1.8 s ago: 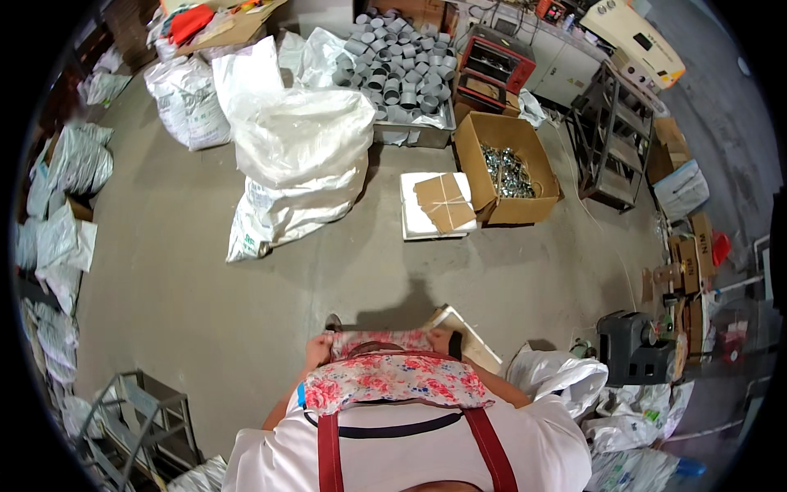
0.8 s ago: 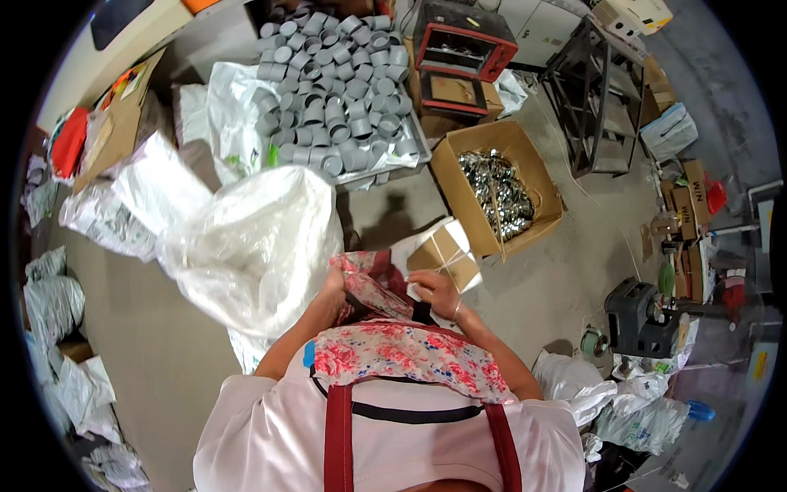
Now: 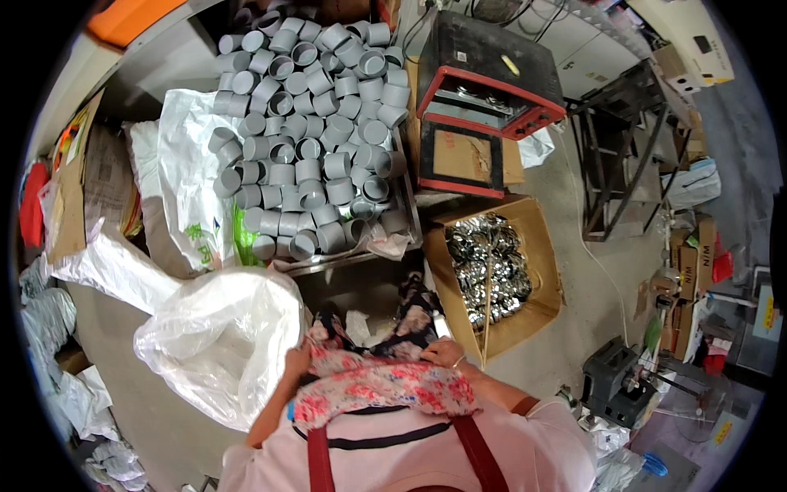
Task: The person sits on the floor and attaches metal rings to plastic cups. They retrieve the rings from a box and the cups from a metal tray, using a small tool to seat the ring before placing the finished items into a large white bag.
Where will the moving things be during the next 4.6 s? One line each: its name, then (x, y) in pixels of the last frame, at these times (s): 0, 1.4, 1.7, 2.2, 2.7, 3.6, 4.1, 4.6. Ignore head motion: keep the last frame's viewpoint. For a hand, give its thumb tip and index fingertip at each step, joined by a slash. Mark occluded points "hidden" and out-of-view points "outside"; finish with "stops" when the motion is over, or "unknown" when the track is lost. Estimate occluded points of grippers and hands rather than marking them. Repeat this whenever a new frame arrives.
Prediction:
bunch of shiny metal rings: hidden (491, 92) (491, 92) (500, 83) (473, 131) (465, 143) stops
bunch of shiny metal rings: hidden (468, 78) (468, 78) (468, 78) (468, 78) (482, 96) (466, 139) (466, 139)
left hand: (314, 345)/(307, 343) (399, 279)/(397, 266) (403, 267)/(400, 254) (397, 248)/(393, 236) (402, 255)/(400, 243) (400, 255)/(399, 240) (402, 299)/(398, 295) (380, 312)/(380, 310)
right hand: (424, 353)/(427, 350) (505, 159)/(509, 156) (507, 101)/(509, 98) (503, 90)/(504, 89) (478, 142)/(483, 137) (481, 105)/(486, 100) (455, 200)/(455, 198) (392, 325)/(393, 323)

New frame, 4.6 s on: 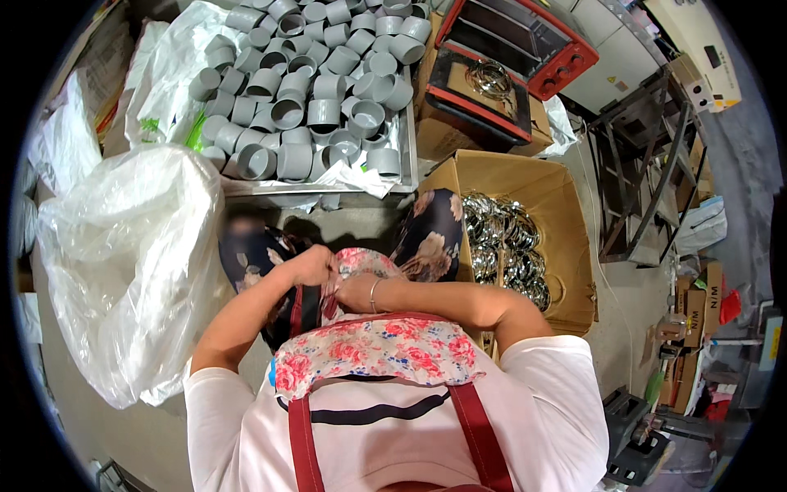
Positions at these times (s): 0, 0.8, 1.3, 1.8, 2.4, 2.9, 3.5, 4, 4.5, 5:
left hand: (333, 280)/(334, 277) (337, 240)/(341, 246) (349, 248)/(348, 255) (331, 221)/(327, 209) (328, 191)/(321, 195) (317, 187)/(314, 187) (345, 213)/(342, 213) (326, 209)/(328, 213) (357, 223)/(355, 221) (366, 234)/(364, 218)
right hand: (346, 304)/(349, 302) (356, 296)/(359, 280) (360, 289)/(362, 279) (396, 193)/(390, 179) (394, 181)/(397, 166) (372, 197)/(368, 198) (357, 216)/(354, 208) (351, 229)/(347, 217) (362, 199)/(351, 197) (358, 173)/(344, 176)

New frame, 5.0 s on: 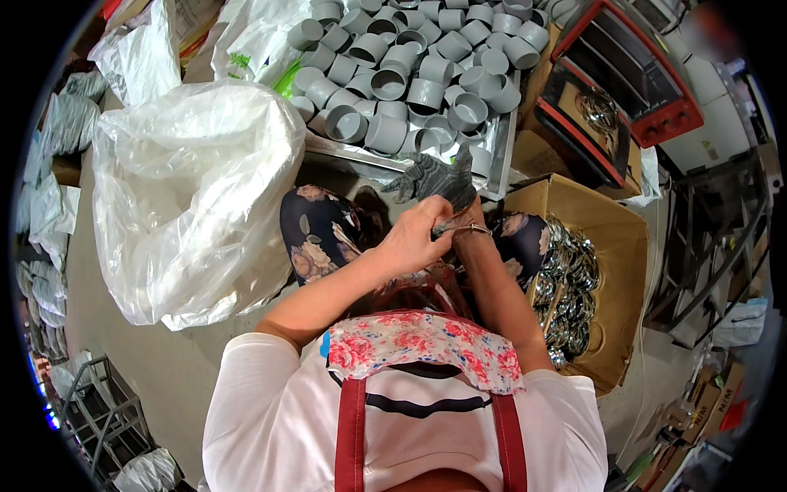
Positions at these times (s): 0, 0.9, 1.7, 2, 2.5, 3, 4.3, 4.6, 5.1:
bunch of shiny metal rings: (599, 108) (599, 108) (599, 108) (599, 108) (599, 108) (599, 108) (596, 78) (560, 70) (480, 111)
left hand: (449, 236)/(451, 220) (457, 261)/(444, 263) (461, 296)/(472, 283) (447, 246)/(444, 232) (455, 270)/(446, 272) (437, 178)/(435, 170) (479, 128)/(476, 125) (476, 134)/(472, 130) (460, 151)/(457, 144)
right hand: (454, 169)/(440, 168) (424, 178)/(427, 156) (402, 212)/(422, 173) (417, 183)/(436, 157) (444, 179)/(430, 163) (578, 156)/(580, 145) (601, 85)/(598, 82) (557, 73)/(552, 72) (461, 126)/(466, 122)

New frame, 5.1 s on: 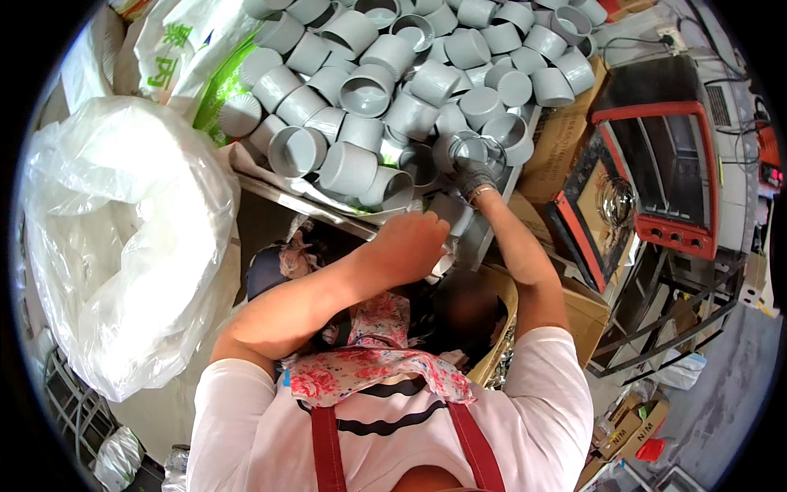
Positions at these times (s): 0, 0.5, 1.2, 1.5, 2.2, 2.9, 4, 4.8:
gray ribbed plastic cup: (457, 151) (381, 330) (344, 412) (344, 413) (344, 408) (353, 437) (124, 325) (124, 325)
gray ribbed plastic cup: (348, 170) (348, 170) (348, 170) (348, 170) (348, 170) (348, 170) (378, 190) (355, 408)
bunch of shiny metal rings: (477, 153) (431, 269) (381, 354) (383, 364) (366, 374) (364, 390) (435, 174) (393, 351)
left hand: (440, 250)/(439, 235) (397, 294)/(410, 258) (344, 395)/(346, 373) (335, 400)/(336, 393) (320, 388)/(326, 374) (338, 402)/(345, 397) (205, 321)/(204, 294) (365, 397)/(368, 376)
right hand: (447, 168)/(455, 161) (420, 315)/(415, 300) (375, 385)/(369, 373) (372, 400)/(367, 385) (377, 403)/(379, 397) (368, 402)/(358, 392) (393, 204)/(400, 196) (377, 391)/(374, 377)

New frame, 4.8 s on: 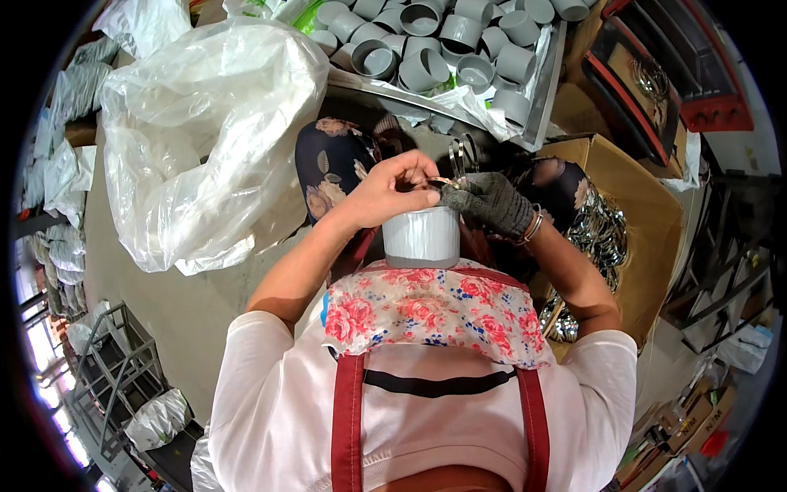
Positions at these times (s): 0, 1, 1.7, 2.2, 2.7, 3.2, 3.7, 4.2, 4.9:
gray ribbed plastic cup: (422, 231) (413, 221) (419, 231) (198, 72) hidden hidden hidden hidden hidden
gray ribbed plastic cup: (424, 69) (424, 69) (424, 69) (416, 67) (400, 117) (420, 226) (414, 234) (411, 215) (206, 77)
bunch of shiny metal rings: (462, 159) (456, 175) (444, 173) (435, 65) (443, 87) (473, 160) (490, 170) (468, 174) (411, 59)
left hand: (433, 204)/(438, 182) (393, 196)/(409, 190) (406, 179)/(408, 176) (192, 137)/(190, 122) (413, 126)/(417, 78) (412, 219)/(410, 206) (391, 204)/(392, 207) (386, 188)/(398, 187) (146, 162)/(142, 149)
right hand: (448, 207)/(445, 200) (454, 219)/(451, 215) (442, 184)/(430, 184) (421, 79)/(426, 70) (441, 141)/(429, 133) (448, 220)/(434, 207) (458, 216)/(440, 211) (447, 194)/(438, 183) (414, 69)/(404, 58)

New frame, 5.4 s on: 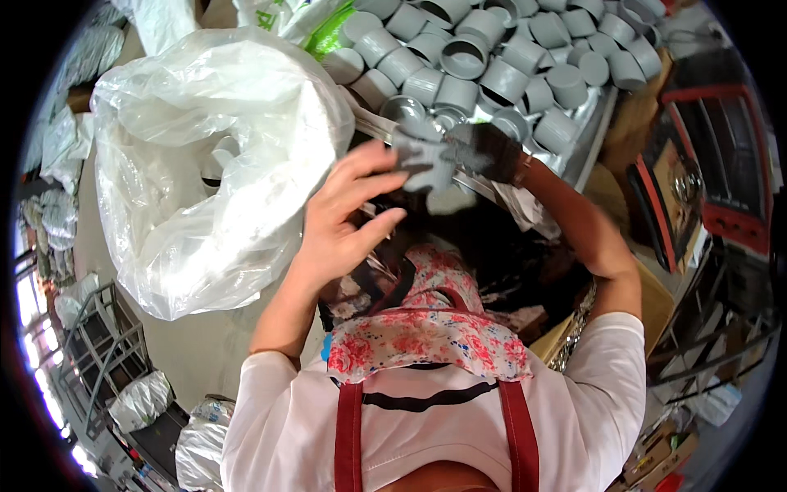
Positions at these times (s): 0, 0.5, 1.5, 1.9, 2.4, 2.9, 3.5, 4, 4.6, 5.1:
gray ribbed plastic cup: (424, 155) (421, 324) (432, 338) (405, 326) hidden hidden hidden hidden hidden hidden
bunch of shiny metal rings: (441, 200) (429, 291) hidden hidden hidden hidden hidden hidden hidden hidden
bunch of shiny metal rings: hidden hidden hidden hidden hidden (601, 304) (683, 281) (734, 161) stops
left hand: (401, 215)/(399, 162) (410, 326)/(421, 297) (412, 298)/(417, 301) (377, 298)/(385, 277) (182, 205)/(177, 190) (378, 120)/(368, 107) (501, 153)/(502, 148) (519, 161)/(518, 155) (527, 151)/(526, 145) (522, 159)/(522, 154)
right hand: (456, 167)/(440, 153) (449, 306)/(438, 294) (463, 307)/(451, 291) (487, 309)/(484, 288) (623, 308)/(624, 310) (600, 285)/(610, 276) (690, 293)/(701, 281) (724, 178)/(728, 177) (728, 176)/(727, 181) (668, 189)/(678, 183)

